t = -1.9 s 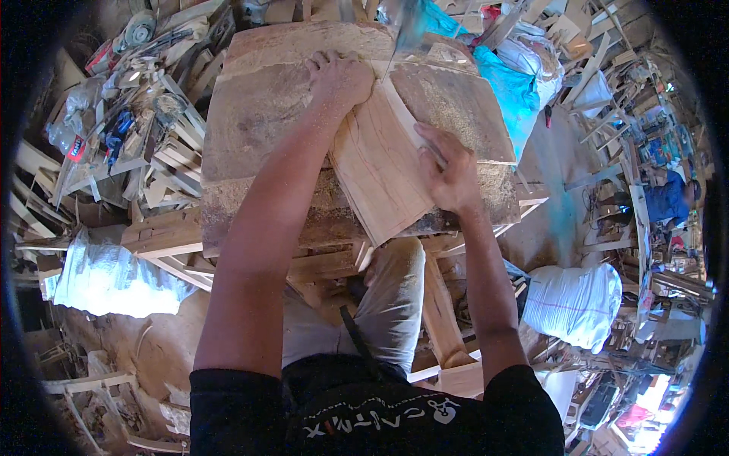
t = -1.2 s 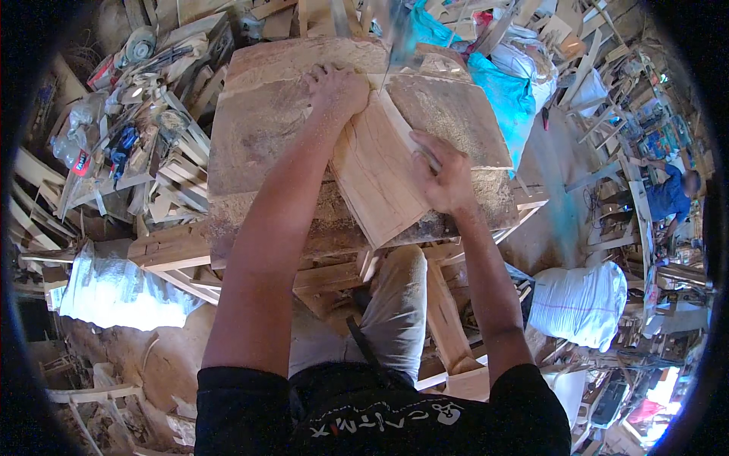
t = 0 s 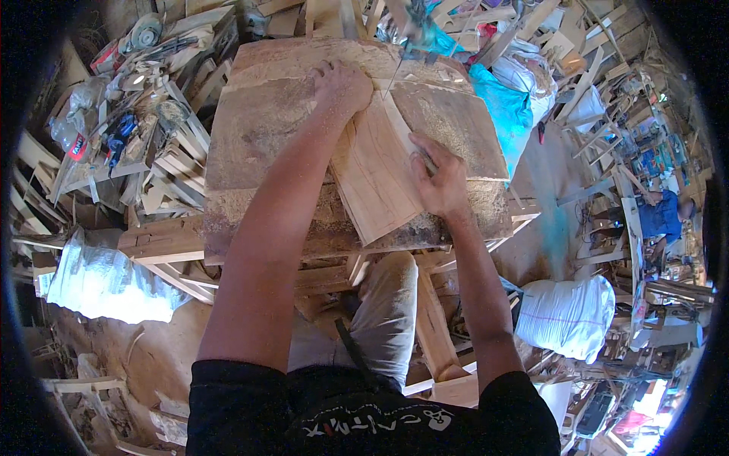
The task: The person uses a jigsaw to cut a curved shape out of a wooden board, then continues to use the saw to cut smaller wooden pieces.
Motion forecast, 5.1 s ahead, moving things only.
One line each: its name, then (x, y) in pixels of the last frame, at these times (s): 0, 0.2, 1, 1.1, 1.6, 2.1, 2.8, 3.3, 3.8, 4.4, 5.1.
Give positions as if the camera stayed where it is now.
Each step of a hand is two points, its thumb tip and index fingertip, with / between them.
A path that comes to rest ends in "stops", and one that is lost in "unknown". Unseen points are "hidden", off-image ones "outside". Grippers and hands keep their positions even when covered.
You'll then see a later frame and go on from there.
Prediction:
wooden board: (374, 162) (374, 162) (373, 158) (373, 157) (370, 155) (369, 152) (368, 149) (366, 147) (366, 144) (365, 140) (362, 137)
right hand: (417, 157)/(416, 136) (419, 156)/(416, 136) (418, 152)/(416, 133) (417, 153)/(415, 133) (417, 150)/(413, 130) (415, 147)/(413, 129) (415, 142)/(411, 125) (413, 139)/(409, 123) (413, 138)/(409, 121) (413, 134)/(408, 118) (410, 132)/(406, 115)

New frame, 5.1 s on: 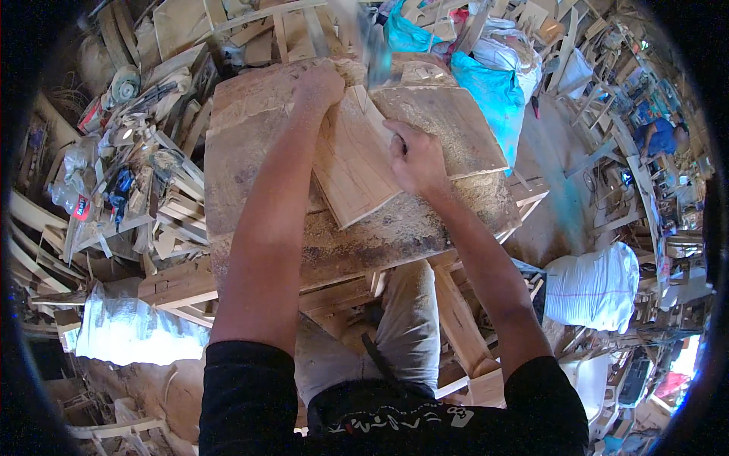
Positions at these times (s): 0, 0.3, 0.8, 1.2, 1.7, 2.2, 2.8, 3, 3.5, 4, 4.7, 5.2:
wooden board: (352, 153) (351, 151) (350, 149) (345, 147) (342, 146) (343, 141) (342, 134) (343, 133) (345, 126) (344, 124) stops
left hand: (331, 81)/(325, 74) (329, 80)/(321, 70) (330, 77)/(323, 75) (326, 76)/(318, 73) (323, 73)/(318, 67) (328, 72)/(317, 59) (389, 187)/(341, 129) (384, 185)/(337, 127) (383, 178)/(337, 120) (377, 176)/(335, 118) (370, 175)/(334, 115) (367, 175)/(332, 114)
right hand: (397, 140)/(390, 123) (395, 141)/(388, 123) (394, 135)/(385, 120) (391, 135)/(383, 119) (388, 135)/(379, 118) (382, 142)/(379, 118) (381, 99)/(376, 92) (371, 104)/(369, 97) (375, 100)/(371, 91) stops

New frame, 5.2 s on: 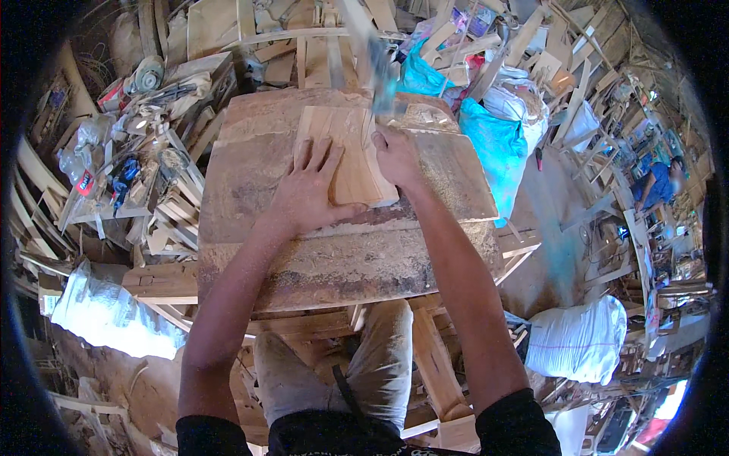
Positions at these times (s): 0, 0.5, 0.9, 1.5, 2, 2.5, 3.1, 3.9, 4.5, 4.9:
wooden board: (344, 154) (343, 151) (344, 149) (344, 145) (342, 144) (341, 140) (342, 138) (343, 135) stops
left hand: (359, 210)/(335, 146) (358, 205)/(337, 141) (355, 203)/(338, 138) (353, 197)/(336, 134) (350, 195)/(336, 133) unknown
right hand: (375, 136)/(375, 131) (377, 133)/(378, 130) (378, 130)/(379, 129) (375, 129)/(378, 130) (374, 127)/(376, 127) (375, 125)/(375, 125) (375, 123)/(377, 121) (364, 119)/(378, 117) stops

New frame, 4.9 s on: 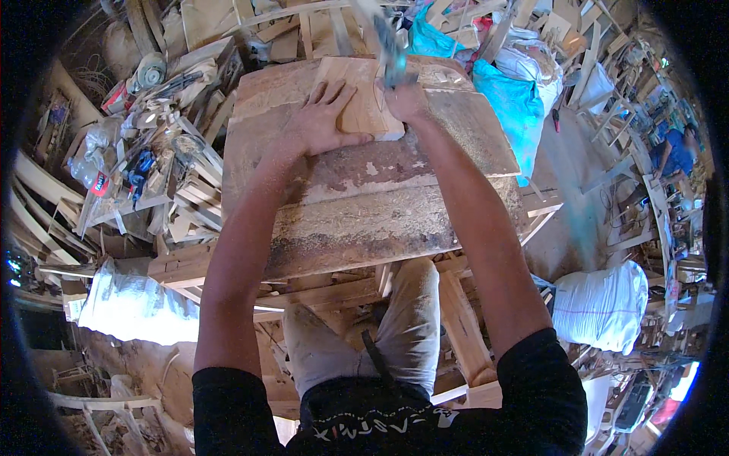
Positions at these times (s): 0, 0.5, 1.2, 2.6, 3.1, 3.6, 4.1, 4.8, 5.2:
wooden board: (354, 97) (353, 96) (354, 94) (345, 93) (352, 88) (350, 87) (345, 88) (341, 90) (349, 76)
curved wooden piece: hidden hidden hidden hidden hidden hidden hidden (363, 105) (386, 99)
right hand: (375, 82)/(389, 82) (375, 78)/(389, 78) (375, 76)/(389, 77) (367, 83)/(370, 76) (375, 71)/(386, 74) (372, 76)/(382, 75) (366, 79)/(376, 71) (354, 80)/(361, 70) (378, 80)/(374, 69)

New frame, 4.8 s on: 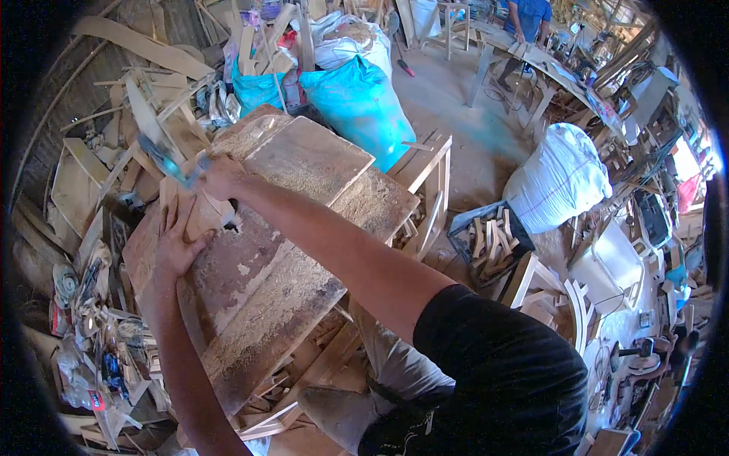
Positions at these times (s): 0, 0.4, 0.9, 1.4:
wooden board: (194, 207) (189, 193) (171, 211) (178, 299)
curved wooden piece: (221, 203) (228, 189) (276, 175) (456, 217)
left hand: (208, 237)/(191, 199) (213, 219)/(194, 186) (204, 235)/(178, 204) (203, 319)/(175, 294)
right hand: (198, 189)/(200, 174) (209, 180)/(203, 170) (244, 169)/(242, 150) (467, 205)/(441, 198)

